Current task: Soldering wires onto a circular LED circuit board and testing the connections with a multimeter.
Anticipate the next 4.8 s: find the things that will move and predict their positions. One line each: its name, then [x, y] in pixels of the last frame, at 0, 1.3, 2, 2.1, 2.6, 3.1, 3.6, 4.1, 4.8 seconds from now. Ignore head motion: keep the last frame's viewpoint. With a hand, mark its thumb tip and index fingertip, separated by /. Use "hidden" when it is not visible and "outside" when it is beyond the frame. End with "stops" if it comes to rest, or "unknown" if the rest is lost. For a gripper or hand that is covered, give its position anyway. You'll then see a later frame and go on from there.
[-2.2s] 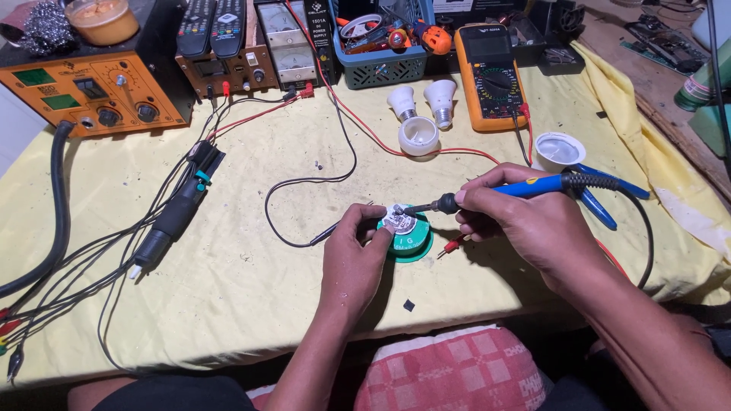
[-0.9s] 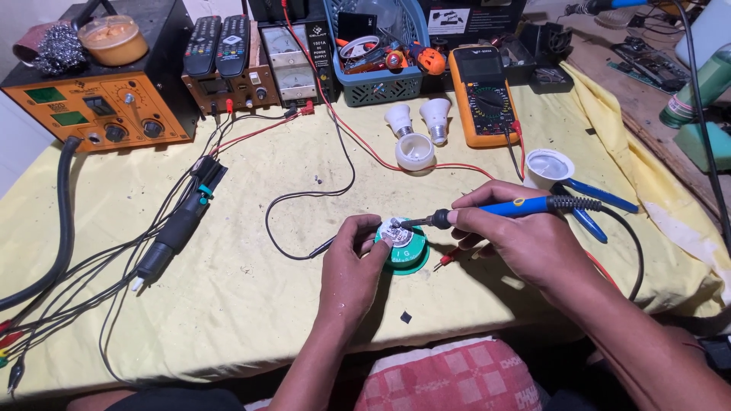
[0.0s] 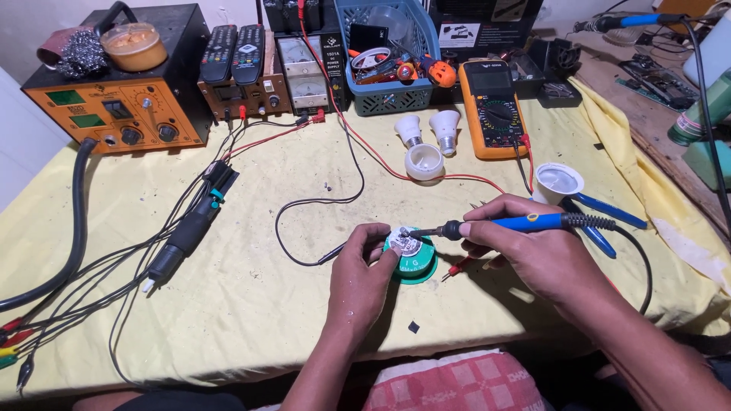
blue soldering iron: [514, 225] [505, 229] [518, 224] [529, 222] [525, 239] [514, 244] stops
right hand: [464, 227]/[462, 228] [460, 231]/[459, 227] [471, 222]/[472, 223] [487, 213]/[485, 214] [484, 230]/[483, 229] [468, 237]/[470, 235] [462, 240]/[464, 234] [469, 233]/[468, 236] [466, 243]/[463, 235]

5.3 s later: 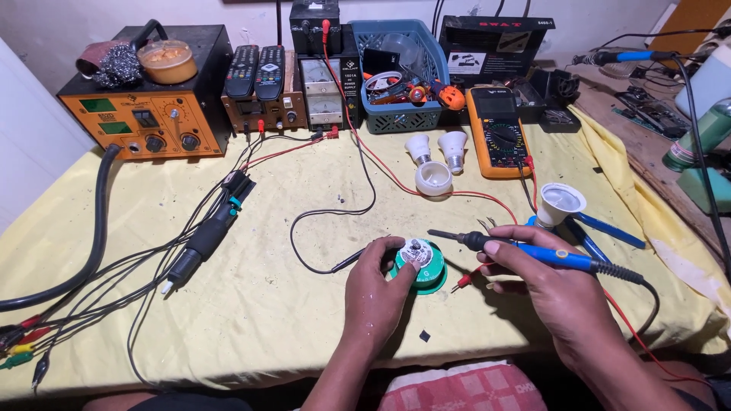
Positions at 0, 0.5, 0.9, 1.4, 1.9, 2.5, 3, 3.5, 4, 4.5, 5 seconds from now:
blue soldering iron: [532, 252] [547, 257] [551, 263] [559, 264] [561, 263] [555, 266] [551, 269] [548, 277] [543, 281] stops
right hand: [490, 245]/[487, 236] [503, 243]/[503, 236] [509, 248]/[509, 241] [516, 249]/[516, 240] [519, 248]/[520, 240] [513, 251]/[513, 244] [512, 254]/[510, 246] [502, 264]/[501, 255] [497, 268]/[496, 260] stops

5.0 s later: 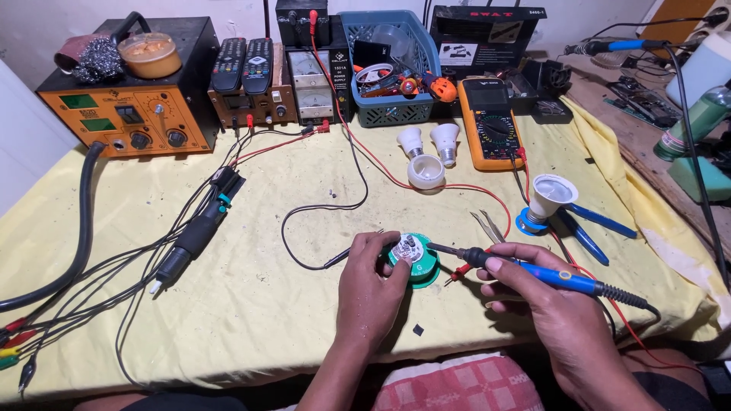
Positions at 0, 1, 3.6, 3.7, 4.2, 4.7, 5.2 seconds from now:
blue soldering iron: [533, 271] [556, 247] [584, 82] stops
right hand: [489, 259]/[488, 251] [574, 237]/[528, 219] [642, 110]/[615, 102] [607, 137]/[578, 136] [428, 277]/[438, 240] [424, 288]/[432, 249] [425, 265]/[425, 242]

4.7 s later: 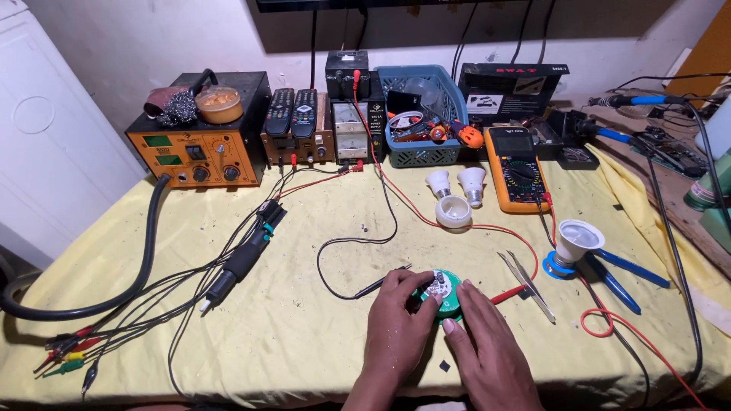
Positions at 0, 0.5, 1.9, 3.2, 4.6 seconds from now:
left hand: [434, 296]/[435, 276] [433, 296]/[430, 273] [428, 289]/[427, 271] [446, 294]/[428, 243] [434, 322]/[450, 261]
right hand: [450, 323]/[458, 285] [452, 300]/[451, 278] [446, 306]/[447, 275] [454, 302]/[460, 252] [459, 337]/[425, 262]

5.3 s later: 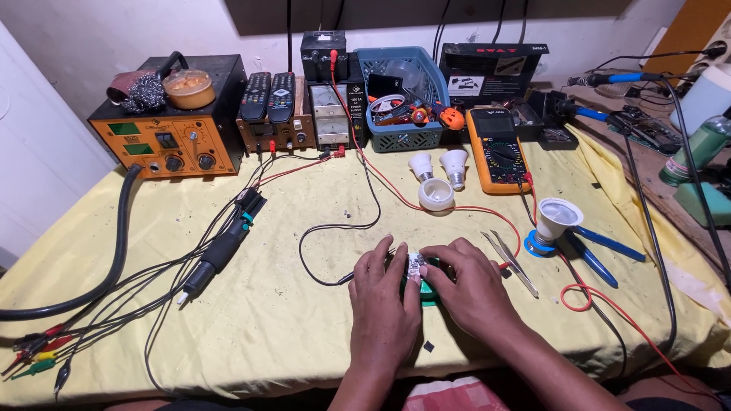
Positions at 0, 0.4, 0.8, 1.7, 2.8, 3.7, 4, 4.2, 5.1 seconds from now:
round white LED circuit board: [416, 266] [419, 265] [420, 260] [557, 211] stops
translucent white bulb dome: [436, 194] [436, 194] [436, 194] [436, 194] [436, 194] [437, 194] [435, 193] [436, 193] [516, 258]
right hand: [425, 267]/[419, 257] [420, 261]/[415, 258] [428, 255]/[426, 253] [573, 204]/[571, 201] [454, 213]/[454, 202] [426, 210]/[446, 171] [426, 211]/[441, 176] [427, 210]/[443, 177] [496, 280]/[524, 241]

